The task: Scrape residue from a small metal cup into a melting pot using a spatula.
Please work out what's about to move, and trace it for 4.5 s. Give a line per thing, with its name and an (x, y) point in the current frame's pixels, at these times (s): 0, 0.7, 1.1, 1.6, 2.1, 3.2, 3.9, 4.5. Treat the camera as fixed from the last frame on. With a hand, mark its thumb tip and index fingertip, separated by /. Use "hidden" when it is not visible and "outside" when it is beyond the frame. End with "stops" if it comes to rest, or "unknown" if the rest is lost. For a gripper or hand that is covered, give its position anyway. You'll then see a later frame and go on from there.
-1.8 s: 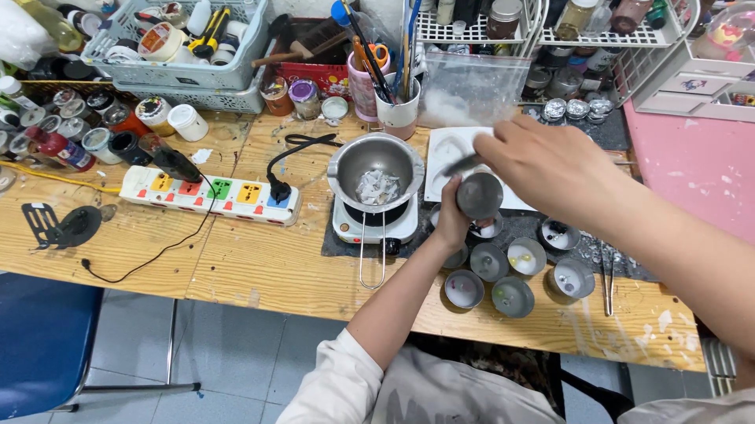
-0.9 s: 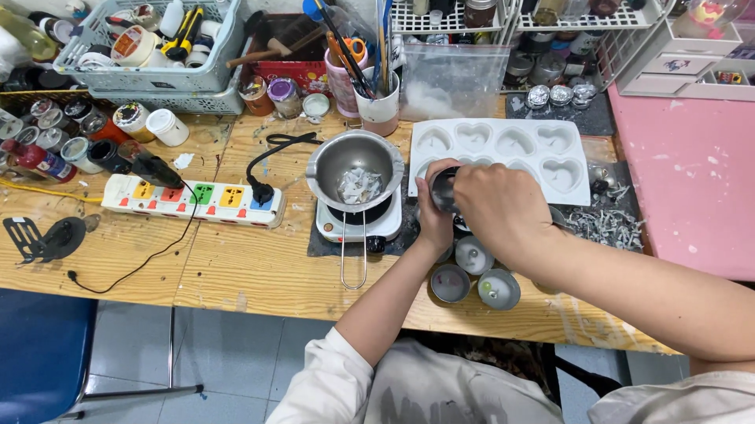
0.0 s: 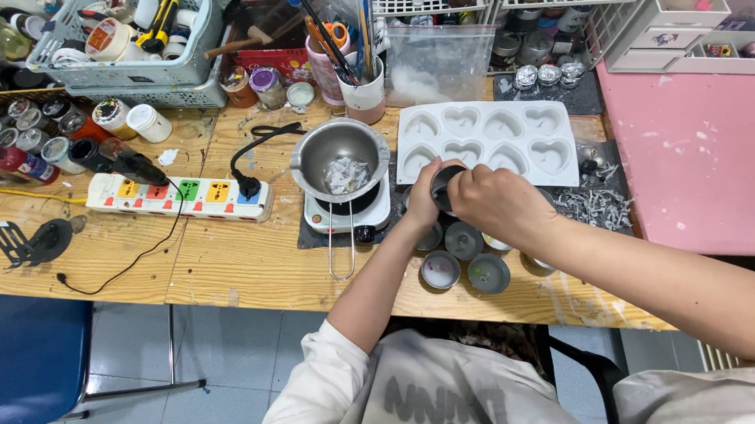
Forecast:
metal spoon: (446, 188) (454, 187) (459, 188) (459, 178) (437, 155) (398, 120) (449, 173) (438, 185)
small metal cup: (447, 188) (450, 187) (452, 188) (449, 177) (429, 169) (433, 177) (447, 177) (439, 185)
left hand: (435, 159)/(464, 172) (430, 160)/(461, 181) (432, 160)/(465, 184) (424, 159)/(457, 164) (397, 156)/(434, 157) (409, 153)/(448, 178) (419, 168)/(443, 156) (418, 162)/(449, 170)
right hand: (476, 191)/(478, 184) (481, 192)/(482, 187) (476, 193)/(480, 192) (456, 181)/(459, 196) (432, 151)/(455, 185) (385, 155)/(422, 115) (482, 173)/(483, 170) (469, 193)/(470, 190)

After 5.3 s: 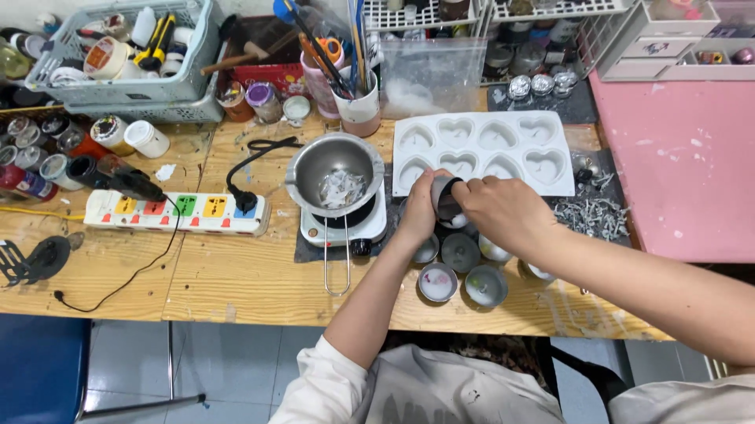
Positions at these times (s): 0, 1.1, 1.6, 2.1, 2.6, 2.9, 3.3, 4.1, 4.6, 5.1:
metal spoon: (451, 198) (373, 136) (337, 135) (340, 143) (347, 148) (349, 149) (348, 161) (391, 138) (498, 184) (543, 178)
small metal cup: (446, 197) (431, 188) hidden hidden hidden hidden hidden (453, 190) (460, 206) (510, 191)
left hand: (427, 168)/(455, 188) (411, 168)/(438, 177) (430, 175)/(445, 194) (432, 170)/(443, 192) (428, 171)/(446, 195) (427, 169)/(447, 195) (435, 173)/(450, 200) (427, 166)/(461, 187) (443, 174)/(475, 192) (467, 180)/(470, 173)
right hand: (476, 204)/(473, 196) (372, 142)/(406, 135) (332, 138)/(373, 131) (333, 164)/(376, 134) (343, 174)/(382, 133) (332, 174)/(376, 129) (343, 173)/(358, 143) (403, 148)/(386, 123) (473, 204)/(474, 187) (518, 182)/(537, 180)

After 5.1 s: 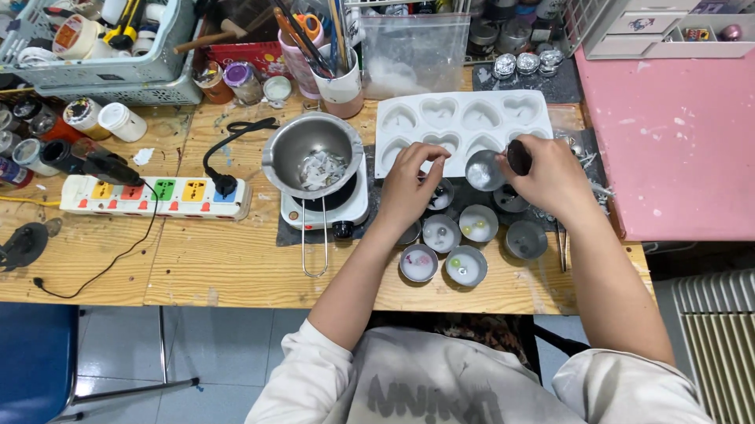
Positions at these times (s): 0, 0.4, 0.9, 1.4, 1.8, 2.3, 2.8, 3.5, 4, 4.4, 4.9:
metal spoon: (519, 158) (506, 174) (490, 183) (537, 178) (553, 171) (540, 168) (543, 166) (524, 174) (498, 200) (532, 179) (600, 148)
small metal cup: (485, 171) (480, 186) (479, 192) (489, 185) stops
small metal cup: (511, 198) (511, 198) (511, 198) (511, 198) (511, 198) (513, 186) (511, 183) (477, 172) (469, 182) (469, 180) (446, 170)
left hand: (442, 161)/(446, 154) (457, 186)/(456, 177) (462, 198)/(462, 185) (477, 202)/(481, 189) (487, 209)/(490, 186) (525, 231)/(506, 211) (527, 230)/(507, 215) (457, 163)/(479, 155) (459, 169)/(476, 162) (450, 167)/(470, 162) (427, 150)/(460, 177)
right hand: (495, 162)/(514, 160) (491, 181)/(501, 172) (496, 193)/(497, 180) (524, 197)/(541, 185) (538, 183)/(545, 177) (529, 175)/(535, 175) (530, 172)/(535, 178) (500, 161)/(503, 155) (485, 188)/(483, 171) (497, 175)/(504, 159) (582, 165)/(587, 154)

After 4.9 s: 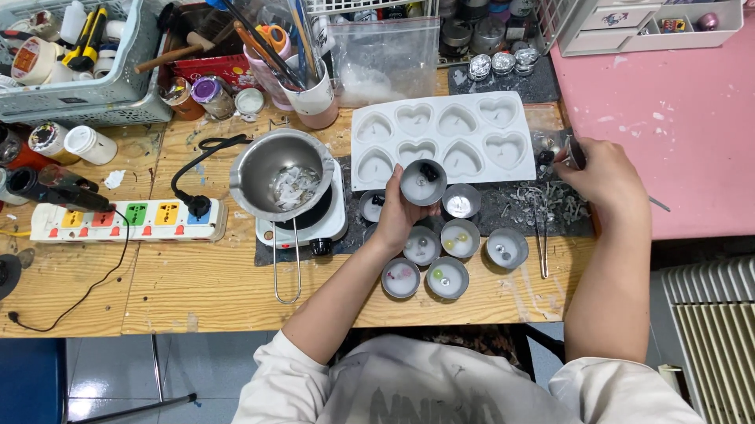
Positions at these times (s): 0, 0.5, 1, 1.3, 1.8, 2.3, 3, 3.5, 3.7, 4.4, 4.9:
metal spoon: (577, 153) (554, 151) (468, 217) (463, 218) (460, 221) (473, 205) (570, 146) (460, 222) (460, 225) (566, 149) (564, 151)
small metal cup: (422, 183) (421, 183) (435, 203) (440, 204) (442, 208) (443, 203) (427, 194) (433, 202) (434, 208) (424, 197) (416, 197)
left hand: (397, 167)/(433, 192) (394, 167)/(428, 180) (423, 185)/(432, 186) (428, 187)/(436, 194) (430, 190)/(436, 202) (424, 185)/(436, 193) (402, 172)/(430, 186) (416, 184)/(433, 187) (419, 188)/(435, 192) (400, 173)/(430, 183) (394, 174)/(428, 187)
right hand: (560, 171)/(564, 159) (529, 151)/(538, 144) (467, 219)/(441, 187) (471, 217)/(450, 187) (472, 218)/(452, 191) (451, 214)/(459, 190) (552, 153)/(562, 142) (438, 211)/(439, 199) (449, 218)/(442, 203) (534, 150)/(542, 144) (540, 166)/(564, 137)

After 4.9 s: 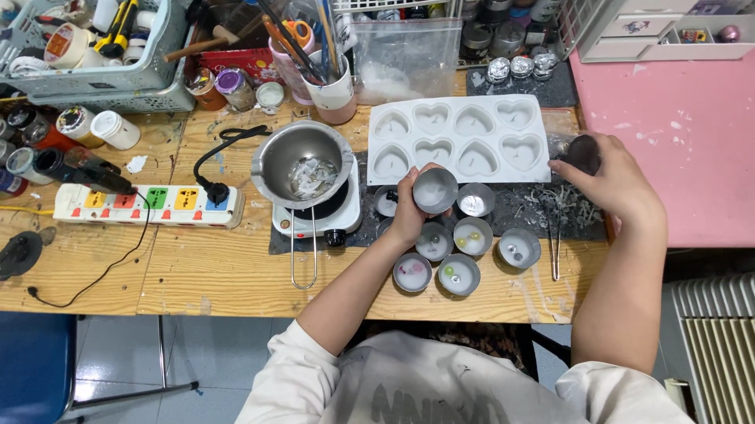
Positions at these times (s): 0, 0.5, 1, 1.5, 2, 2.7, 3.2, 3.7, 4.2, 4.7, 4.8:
metal spoon: (583, 154) (472, 190) (415, 189) (413, 196) (418, 199) (431, 191) (389, 142) (317, 128) (414, 170) (413, 185) (412, 186)
small metal cup: (434, 191) (423, 187) (414, 188) (415, 194) (418, 197) (423, 192) (418, 180) (418, 183) (408, 179) (415, 185) (413, 186)
left hand: (412, 168)/(445, 182) (389, 171)/(427, 169) (387, 175)/(416, 171) (395, 172)/(423, 182) (403, 171)/(431, 189) (403, 178)/(428, 174) (390, 163)/(423, 176) (393, 159)/(428, 173) (379, 166)/(411, 164) (388, 170)/(416, 170) (384, 172)/(414, 171)
right hand: (557, 168)/(583, 140) (469, 195)/(465, 183) (448, 184)/(449, 184) (446, 196)/(448, 194) (448, 206)/(449, 204) (434, 201)/(447, 208) (387, 141)/(417, 168) (323, 138)/(329, 119) (421, 175)/(451, 170) (445, 176)/(445, 172) (444, 177)/(444, 173)

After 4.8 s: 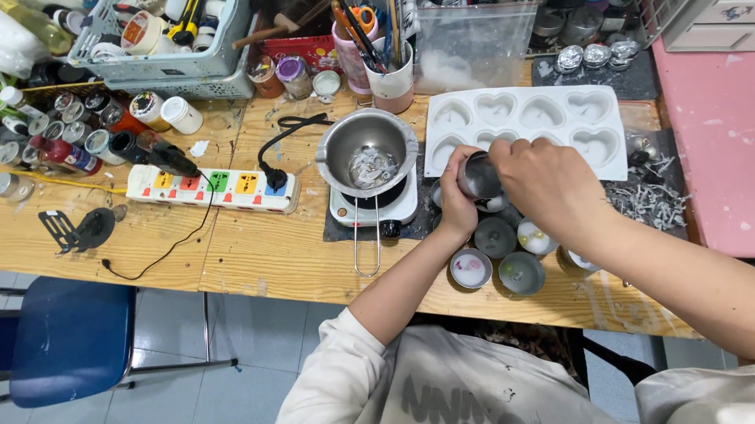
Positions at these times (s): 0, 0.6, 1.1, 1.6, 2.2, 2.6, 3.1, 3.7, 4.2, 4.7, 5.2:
metal spoon: (484, 174) (479, 185) (490, 186) (483, 168) (380, 116) (423, 125) (480, 180) (485, 182) (483, 173) (474, 144) (396, 125)
left hand: (449, 161)/(480, 159) (458, 164)/(485, 174) (463, 167)/(491, 172) (447, 159)/(478, 155) (450, 148)/(481, 165) (451, 152)/(487, 155) (454, 151)/(489, 163) (460, 159)/(493, 171) (448, 156)/(483, 159) (441, 150)/(479, 156) (448, 150)/(486, 173)
right hand: (520, 167)/(521, 162) (516, 187)/(516, 187) (517, 197)/(517, 194) (488, 170)/(515, 186) (375, 149)/(413, 109) (434, 126)/(463, 111) (521, 178)/(523, 173) (521, 189)/(520, 185) (497, 186)/(511, 186) (471, 148)/(510, 168) (390, 155)/(409, 109)

